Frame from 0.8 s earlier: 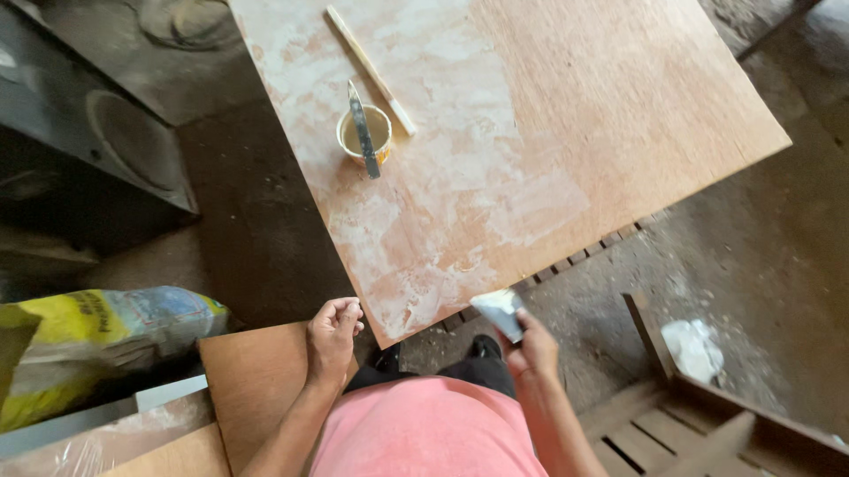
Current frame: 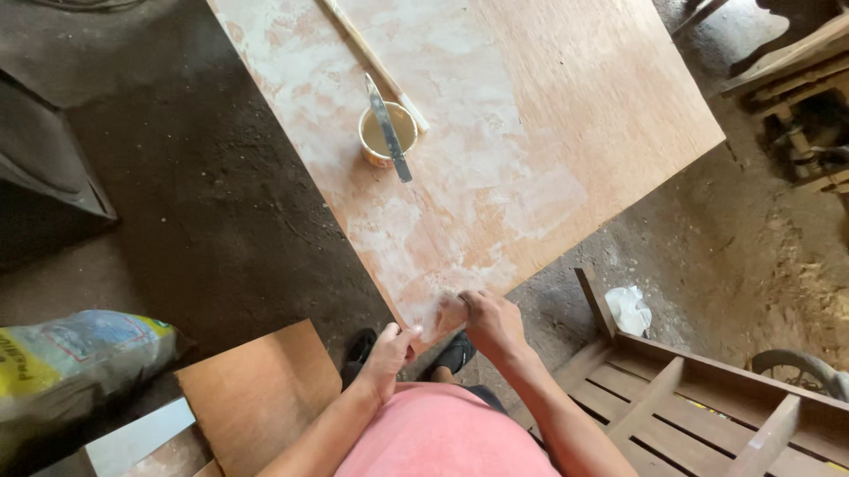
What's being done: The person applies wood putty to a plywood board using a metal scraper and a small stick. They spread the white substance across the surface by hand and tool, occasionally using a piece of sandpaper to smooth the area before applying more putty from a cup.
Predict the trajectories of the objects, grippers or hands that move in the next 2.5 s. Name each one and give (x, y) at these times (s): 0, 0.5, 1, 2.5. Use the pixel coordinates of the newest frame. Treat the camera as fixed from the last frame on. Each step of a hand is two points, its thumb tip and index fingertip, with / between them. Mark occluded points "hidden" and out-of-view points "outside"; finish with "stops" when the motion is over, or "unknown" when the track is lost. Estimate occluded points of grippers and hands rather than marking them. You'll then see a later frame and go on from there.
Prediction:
metal putty scraper: (450, 313) (573, 318) (568, 315) (419, 269)
left hand: (417, 326)/(416, 330) (326, 288)/(331, 304) (503, 331)/(490, 312) (406, 276)/(397, 285)
right hand: (472, 297)/(467, 289) (576, 319)/(574, 309) (573, 321)/(572, 311) (563, 274)/(579, 282)

